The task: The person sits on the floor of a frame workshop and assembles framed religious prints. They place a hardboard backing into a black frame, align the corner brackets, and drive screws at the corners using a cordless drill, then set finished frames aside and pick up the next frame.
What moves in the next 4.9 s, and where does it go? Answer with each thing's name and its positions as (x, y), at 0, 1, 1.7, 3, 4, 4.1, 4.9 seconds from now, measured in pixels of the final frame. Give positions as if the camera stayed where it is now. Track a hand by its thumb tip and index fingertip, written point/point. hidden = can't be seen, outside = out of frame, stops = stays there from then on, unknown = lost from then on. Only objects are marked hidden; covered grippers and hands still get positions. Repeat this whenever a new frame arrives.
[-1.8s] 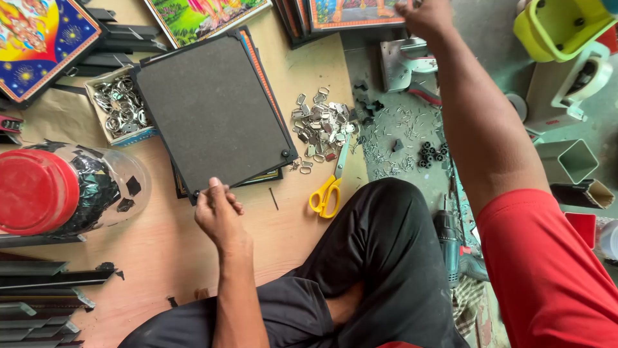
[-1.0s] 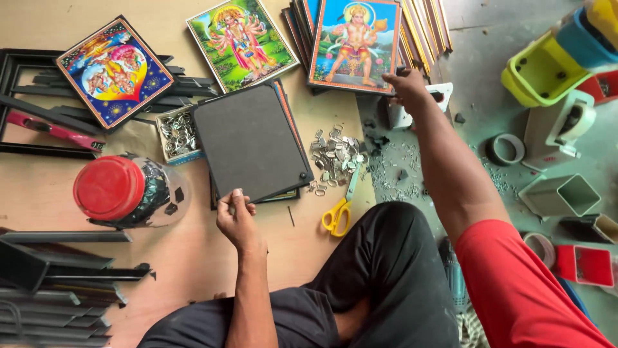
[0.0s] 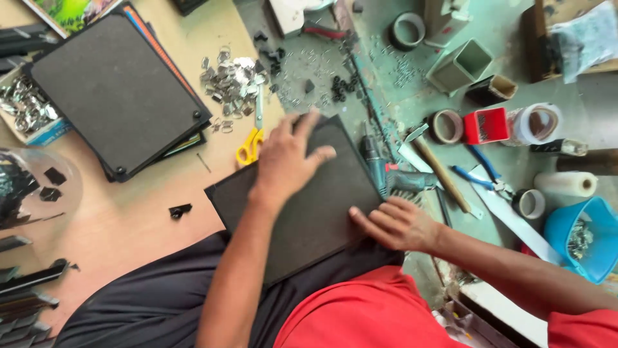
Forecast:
black-framed Hanuman print: (304, 203) (283, 220) (285, 220) (275, 225) stops
left hand: (333, 154)/(314, 112) (306, 174)/(306, 142) (316, 154)/(311, 141) (315, 157)/(305, 140) (318, 157)/(307, 141) (318, 158)/(307, 141) (318, 156)/(313, 147)
right hand: (378, 222)/(354, 206) (343, 141)/(344, 136) (406, 79)/(404, 73) (331, 142)/(330, 142) (327, 147)/(325, 145) (326, 147)/(325, 145) (399, 196)/(390, 157)

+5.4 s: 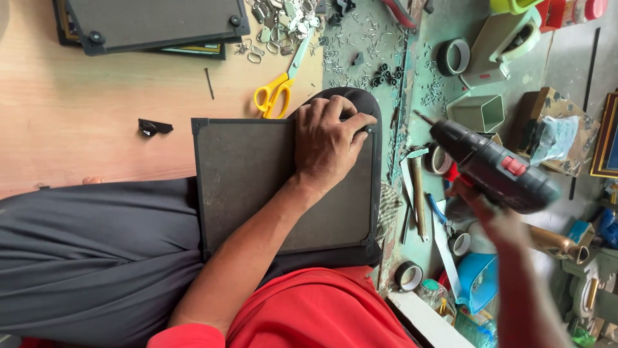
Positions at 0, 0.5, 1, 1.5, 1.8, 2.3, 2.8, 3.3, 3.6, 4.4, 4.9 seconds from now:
black-framed Hanuman print: (285, 187) (285, 189) (284, 187) (283, 189) (282, 186) (279, 186) (283, 186) (303, 177) (319, 191) (305, 214) (322, 216)
cordless drill: (494, 169) (471, 155) (467, 146) (453, 152) (461, 146) (450, 144) (452, 149) (422, 194) (396, 208) stops
left hand: (365, 136)/(372, 119) (367, 136)/(374, 123) (365, 134)/(374, 124) (369, 136)/(368, 130) (365, 129)/(368, 127) (364, 128)/(368, 126) (366, 131)/(369, 126) (365, 83)/(343, 77) (293, 101)/(269, 97) (261, 134)/(230, 114) (315, 150)/(311, 103)
right hand: (467, 184)/(468, 173) (464, 189)/(466, 165) (461, 179)/(460, 151) (464, 186)/(468, 161) (474, 185)/(469, 160) (464, 180)/(459, 153) (466, 181)/(461, 153) (416, 199)/(428, 186) (395, 218)/(403, 192) (396, 93)/(401, 89) (368, 145)/(382, 125)

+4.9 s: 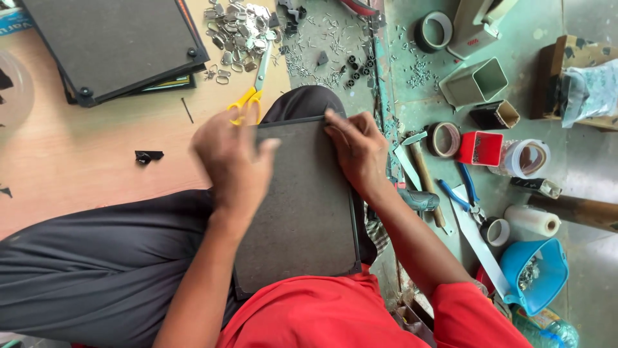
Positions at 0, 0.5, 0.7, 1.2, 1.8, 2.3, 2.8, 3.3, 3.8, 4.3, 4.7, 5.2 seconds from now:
black-framed Hanuman print: (292, 203) (293, 203) (299, 201) (297, 194) (288, 193) (287, 195) (289, 198) (286, 197) (288, 193) (293, 191) stops
cordless drill: (410, 198) (410, 198) (410, 198) (410, 198) (410, 198) (410, 198) (410, 198) (410, 198) (449, 157) (421, 129) (412, 120) (398, 113)
left hand: (275, 145)/(252, 105) (336, 136)/(331, 114) (337, 132)/(334, 112) (336, 130)/(331, 110) (332, 127)/(327, 104) (329, 127)/(325, 106) (330, 127)/(328, 108) (334, 128)/(336, 113) (335, 126)/(336, 111) (337, 124)/(340, 112) stops
right hand: (328, 131)/(330, 110) (373, 116)/(382, 92) (410, 67)/(410, 61) (396, 47)/(396, 42) (388, 86)/(391, 84) (336, 121)/(338, 114) (344, 132)/(336, 118) (400, 217)/(397, 175) (437, 187)/(437, 166) (422, 157)/(421, 134) (419, 152)/(415, 127) (410, 142)/(410, 120)

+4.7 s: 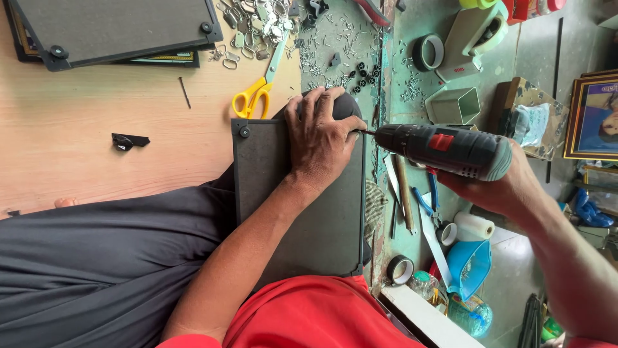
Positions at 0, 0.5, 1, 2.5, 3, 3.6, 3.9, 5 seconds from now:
black-framed Hanuman print: (300, 200) (301, 200) (297, 199) (285, 161) outside outside outside outside
stack of black picture frames: (114, 29) (114, 29) (114, 29) (114, 29) (114, 29) (114, 29) outside outside
cordless drill: (444, 151) (435, 143) (434, 140) (387, 197) (400, 234) hidden hidden hidden
left hand: (354, 135)/(361, 125) (354, 135)/(355, 126) (349, 134)/(355, 123) (291, 109)/(260, 70) outside outside outside (27, 44)/outside
right hand: (437, 178)/(436, 153) (434, 169)/(434, 147) (427, 167)/(433, 145) (384, 210)/(398, 191) (359, 157)/(425, 84) outside outside outside

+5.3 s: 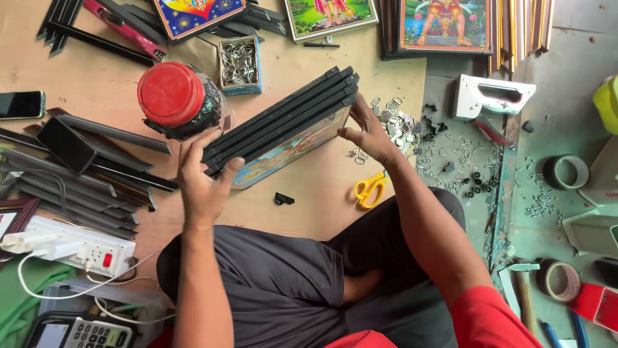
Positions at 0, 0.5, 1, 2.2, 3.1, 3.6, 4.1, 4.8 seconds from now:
black-framed Hanuman print: (288, 145) (291, 149) (295, 142) (274, 104) (265, 104) (275, 112) (270, 118) (270, 118)
stack of black picture frames: (280, 124) (279, 140) (288, 142) (273, 103) (269, 105) (279, 117) (271, 124) (271, 124)
black-framed Hanuman print: (445, 23) (445, 23) (445, 23) (445, 23) (452, 31) outside (410, 272) (405, 302)
left hand: (243, 158)/(218, 130) (242, 199)/(193, 132) (244, 172)/(245, 157) (222, 107)/(223, 107) (226, 103)/(225, 104) (231, 109)/(200, 97) (332, 188)/(343, 179) (388, 249)/(379, 221)
right hand: (337, 134)/(347, 84) (329, 144)/(332, 106) (337, 129)/(338, 109) (319, 85)/(335, 76) (459, 49)/(458, 65) (512, 24)/(514, 18) (481, 284)/(479, 277) (479, 226)/(487, 215)

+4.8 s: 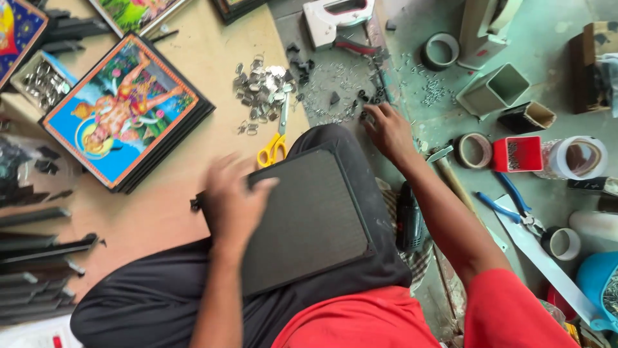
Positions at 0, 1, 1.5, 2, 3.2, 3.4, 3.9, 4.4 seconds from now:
black-framed Hanuman print: (288, 220) (279, 210) (278, 202) (264, 210) (256, 215) (254, 216) (257, 219) (259, 217)
cordless drill: (409, 217) (409, 217) (409, 217) (409, 217) (409, 217) (409, 217) (439, 179) (383, 151)
checkered cloth rag: (389, 198) (389, 198) (389, 198) (389, 198) hidden hidden (417, 210) (352, 137)
left hand: (273, 181)/(251, 160) (331, 158)/(322, 140) (332, 160)/(321, 143) (330, 162)/(323, 143) (333, 159)/(326, 143) (332, 159)/(328, 143) (336, 158)/(332, 143) (337, 156)/(335, 140)
right hand: (365, 123)/(367, 109) (370, 117)/(370, 115) (434, 91)/(439, 87) (392, 133)/(391, 132) (404, 150)/(409, 148) (449, 233)/(434, 197) (449, 207)/(453, 180) (420, 177)/(415, 153)

